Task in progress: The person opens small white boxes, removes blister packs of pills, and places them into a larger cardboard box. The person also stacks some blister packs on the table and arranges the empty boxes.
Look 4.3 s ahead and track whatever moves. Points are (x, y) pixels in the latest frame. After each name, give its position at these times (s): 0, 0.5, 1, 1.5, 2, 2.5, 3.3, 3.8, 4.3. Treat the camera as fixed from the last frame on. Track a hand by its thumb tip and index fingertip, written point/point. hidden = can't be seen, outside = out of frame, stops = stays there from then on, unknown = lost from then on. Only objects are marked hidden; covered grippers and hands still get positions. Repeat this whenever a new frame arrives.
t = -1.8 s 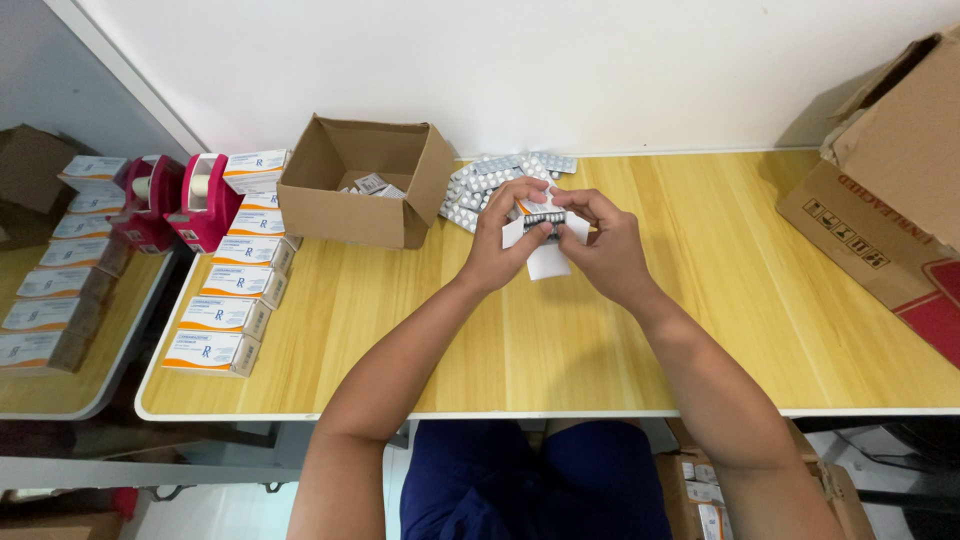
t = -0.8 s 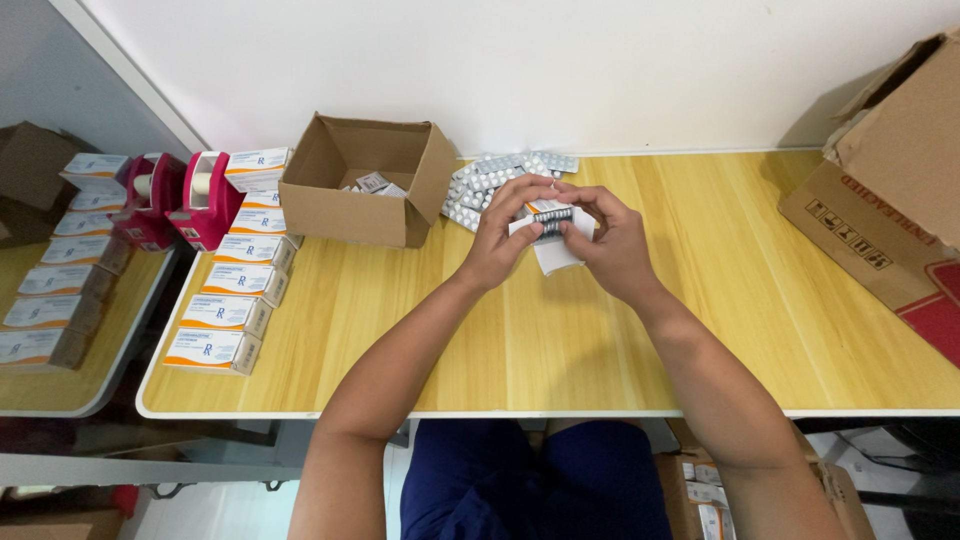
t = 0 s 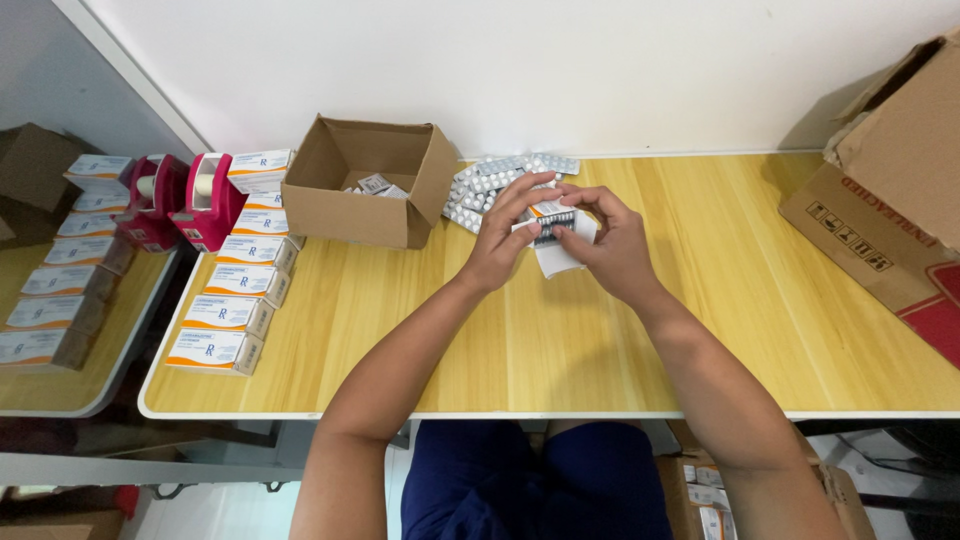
small white and orange medicine box: (554, 226) (556, 229) (557, 231) (555, 219) (540, 202) (543, 207) (548, 224) (221, 194) (273, 199)
left hand: (539, 226)/(558, 195) (539, 226)/(561, 199) (536, 220)/(564, 202) (535, 211)/(555, 186) (540, 210)/(542, 177) (546, 228)/(552, 180) (545, 246)/(550, 196) (232, 212)/(222, 169) (277, 217)/(275, 191)
right hand: (557, 230)/(565, 204) (550, 233)/(566, 211) (548, 236)/(568, 208) (570, 215)/(564, 193) (564, 221)/(559, 206) (569, 212)/(570, 204) (578, 203)/(571, 197) (520, 254)/(517, 242) (515, 269)/(514, 260)

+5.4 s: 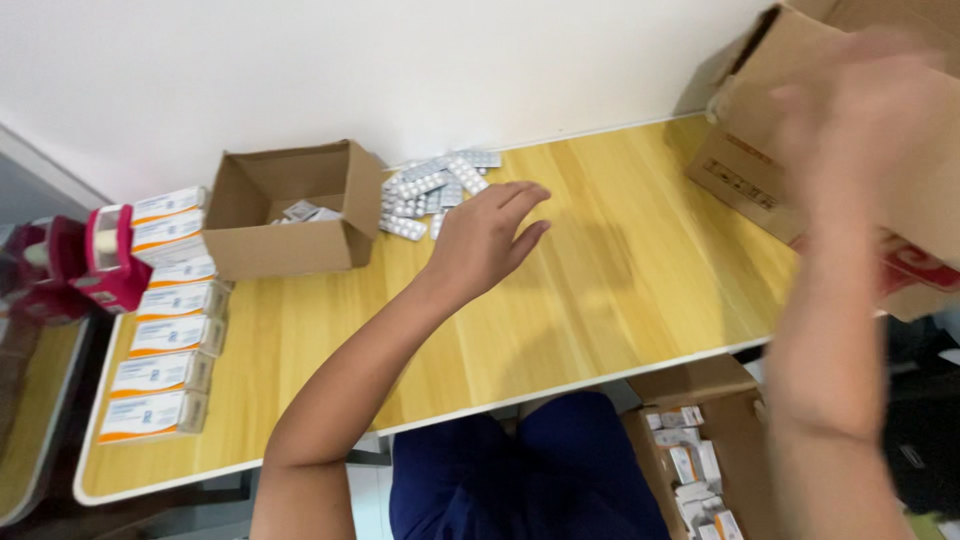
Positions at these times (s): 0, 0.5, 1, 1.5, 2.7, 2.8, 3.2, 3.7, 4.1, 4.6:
small bunch of silver blister packs: hidden hidden hidden hidden hidden hidden (750, 167) (760, 158) (798, 99) (846, 40)
large bunch of silver blister packs: hidden hidden hidden hidden (815, 201) (812, 198) (812, 205) (836, 181) (919, 102) outside
left hand: (548, 226)/(546, 196) (836, 133)/(848, 106) (770, 220)/(811, 136) (768, 233)/(820, 139) (741, 211)/(808, 146) (743, 214)/(813, 141) (741, 223)/(789, 155) (754, 201)/(783, 147) (792, 138)/(789, 105) (852, 71)/(837, 26)
right hand: (774, 115)/(809, 88) (822, 202)/(867, 202) (860, 199)/(887, 177) (847, 217)/(896, 143) (823, 226)/(831, 181) (822, 226)/(838, 177) (795, 228)/(828, 181) (835, 211)/(856, 175) (910, 130)/(935, 111) outside

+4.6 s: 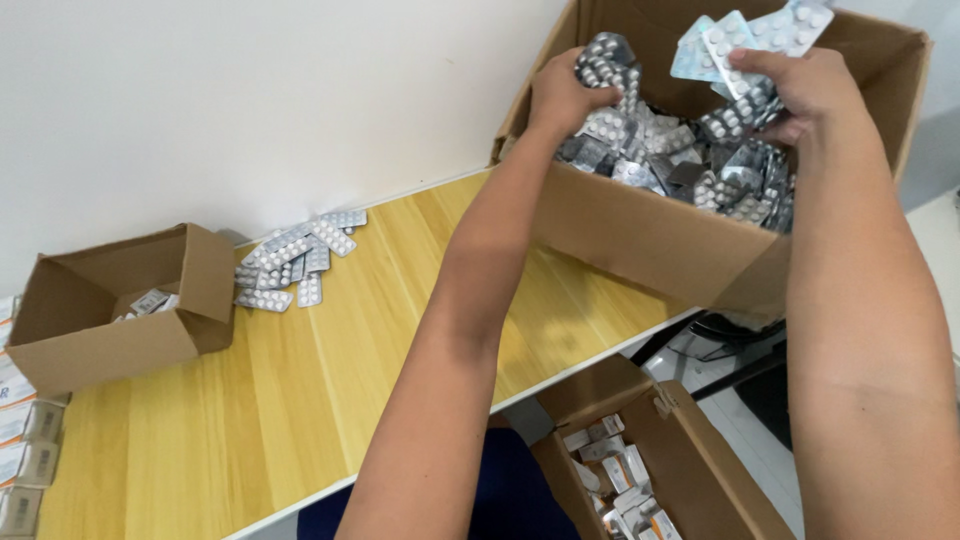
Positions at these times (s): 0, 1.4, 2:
small bunch of silver blister packs: (606, 69) (300, 168) (333, 225)
large bunch of silver blister packs: (749, 63) (381, 112) (400, 214)
left hand: (618, 94)/(596, 58) (330, 177)/(310, 169) (350, 236)/(319, 212)
right hand: (736, 59)/(748, 55) (374, 130)/(403, 116) (377, 227)/(394, 211)

